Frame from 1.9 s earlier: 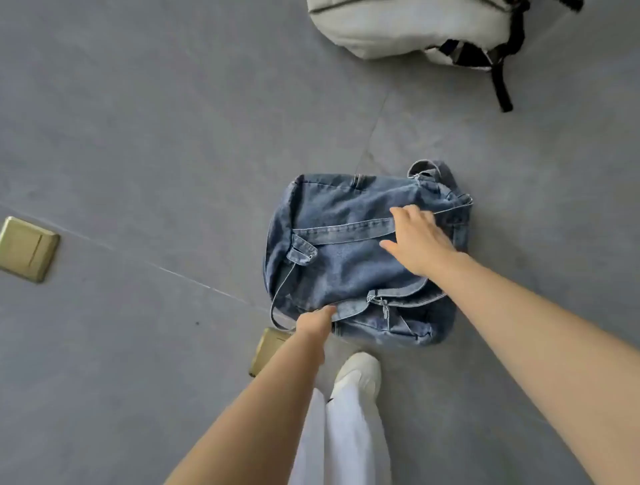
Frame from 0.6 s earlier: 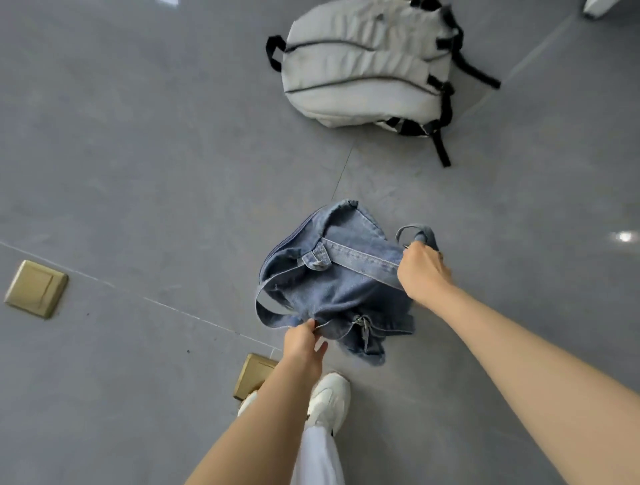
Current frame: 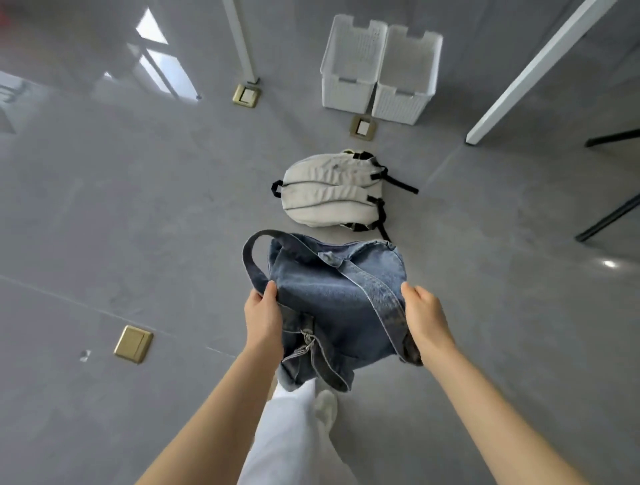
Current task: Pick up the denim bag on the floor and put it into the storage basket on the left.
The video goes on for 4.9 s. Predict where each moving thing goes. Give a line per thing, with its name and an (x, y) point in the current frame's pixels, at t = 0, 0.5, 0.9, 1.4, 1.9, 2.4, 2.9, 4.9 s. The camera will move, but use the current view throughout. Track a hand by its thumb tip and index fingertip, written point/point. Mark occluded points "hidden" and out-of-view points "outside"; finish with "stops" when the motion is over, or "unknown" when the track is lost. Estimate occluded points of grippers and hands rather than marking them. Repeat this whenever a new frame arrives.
blue denim bag: (335, 305) (382, 172) (453, 107) (432, 37) outside (350, 17) (347, 50) (369, 44)
left hand: (275, 283)/(284, 285) (311, 156)/(320, 164) (406, 86)/(385, 99) (395, 68)/(382, 59) (374, 13)/(370, 17) (340, 26)/(337, 32) (340, 43)/(337, 41) (360, 80)/(359, 77)
right hand: (405, 285)/(406, 306) (465, 165)/(473, 178) (529, 80)/(510, 111) outside/(500, 2) outside outside (375, 33)/(377, 40) outside

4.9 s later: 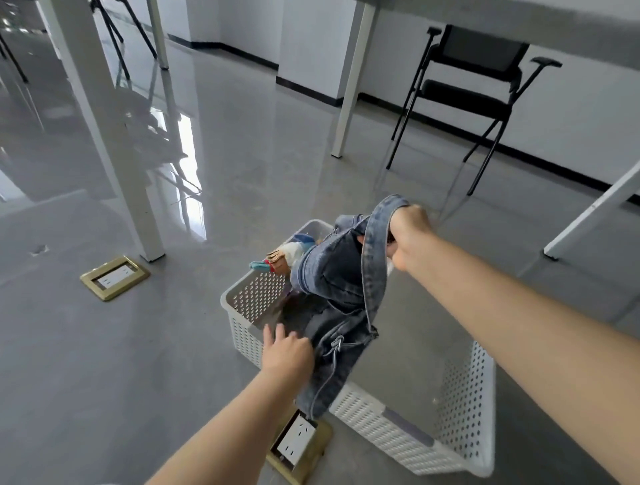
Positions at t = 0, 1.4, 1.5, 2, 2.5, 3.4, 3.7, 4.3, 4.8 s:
blue denim bag: (335, 290) (327, 298) (324, 293) (299, 292) (286, 290) (276, 294) (283, 304) (283, 302) (288, 276)
left hand: (300, 351)/(304, 339) (303, 311)/(294, 305) (325, 291)/(295, 264) (279, 238)/(279, 236) (243, 248)/(242, 251) (235, 239)/(245, 247) (262, 285)/(271, 255) (282, 256)/(260, 241) (309, 165)/(306, 181)
right hand: (393, 208)/(379, 209) (380, 244)/(368, 231) (374, 246)/(359, 234) (318, 324)/(337, 318) (324, 297)/(332, 285) (289, 281)/(297, 275) (267, 252)/(278, 254) (320, 278)/(309, 255) (304, 320)/(302, 310)

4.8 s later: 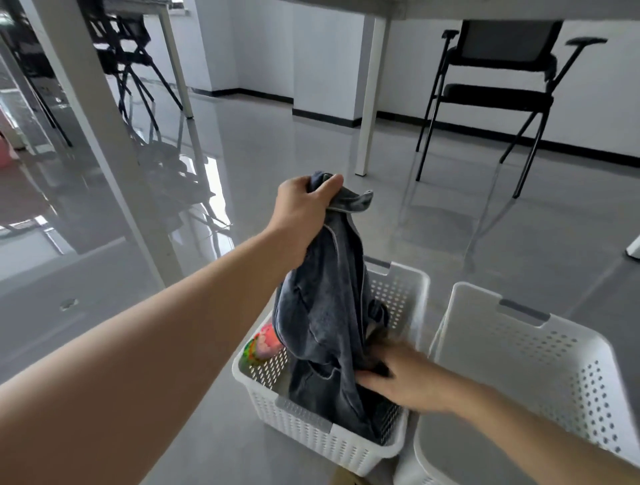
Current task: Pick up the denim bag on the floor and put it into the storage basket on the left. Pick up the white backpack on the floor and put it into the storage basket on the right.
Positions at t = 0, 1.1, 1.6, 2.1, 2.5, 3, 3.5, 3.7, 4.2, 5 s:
blue denim bag: (328, 315) (375, 324) (365, 318) (317, 322) (321, 302) (304, 310) stops
white backpack with black straps: hidden hidden hidden hidden outside outside outside outside outside (460, 307)
left hand: (342, 175)/(340, 194) (338, 346)/(342, 302) (324, 296)/(332, 309) (255, 320)/(245, 314) (239, 333)/(246, 351) outside outside outside outside (412, 176)/(374, 197)
right hand: (354, 372)/(349, 356) (402, 229)/(403, 244) (396, 196)/(407, 201) (268, 287)/(274, 273) (242, 301)/(247, 281) outside outside outside outside (578, 172)/(564, 201)

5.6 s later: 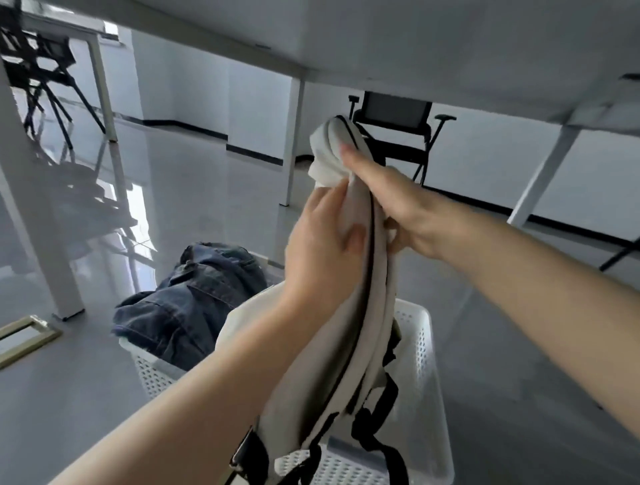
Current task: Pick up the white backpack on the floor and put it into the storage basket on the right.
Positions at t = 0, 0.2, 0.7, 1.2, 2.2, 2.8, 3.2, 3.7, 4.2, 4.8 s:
white backpack with black straps: (330, 310) (346, 317) (372, 313) (386, 304) (376, 317) (376, 308) (360, 320) (347, 330) (342, 324) (322, 332)
left hand: (358, 228)/(358, 175) (397, 347)/(407, 250) (319, 324)/(312, 336) (369, 409)/(358, 354) (319, 401)/(335, 398) (356, 422)/(357, 397) (358, 286)/(309, 252) (327, 271)/(330, 259) (310, 267)/(320, 250) (286, 266)/(283, 245)
right hand: (332, 145)/(332, 185) (386, 216)/(392, 221) (449, 218)/(444, 209) (429, 269)/(421, 259) (413, 286)/(403, 269) (405, 302)/(401, 289) (374, 315)/(370, 293) (369, 402)/(368, 376) (369, 334)/(376, 285) (317, 329)/(329, 309)

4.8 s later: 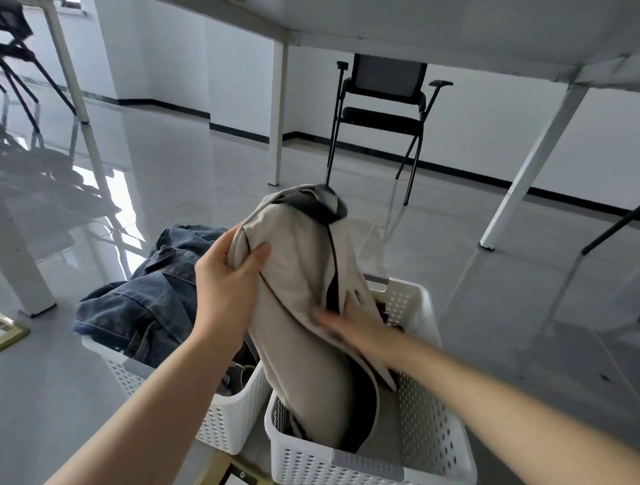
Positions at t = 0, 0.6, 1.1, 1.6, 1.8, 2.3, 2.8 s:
white backpack with black straps: (315, 320) (377, 304) (400, 304) (304, 337) (302, 327) (307, 322) (286, 291)
left hand: (268, 246)/(263, 222) (430, 328)/(460, 259) (410, 350)/(417, 337) (236, 305)/(199, 279) (227, 314)/(236, 256) (243, 331)/(237, 350) (220, 369)/(229, 353)
right hand: (309, 317)/(323, 293) (393, 220)/(411, 235) (458, 199)/(446, 206) (281, 296)/(289, 275) (269, 335)/(282, 292) (251, 376)/(274, 316) (293, 399)/(304, 321)

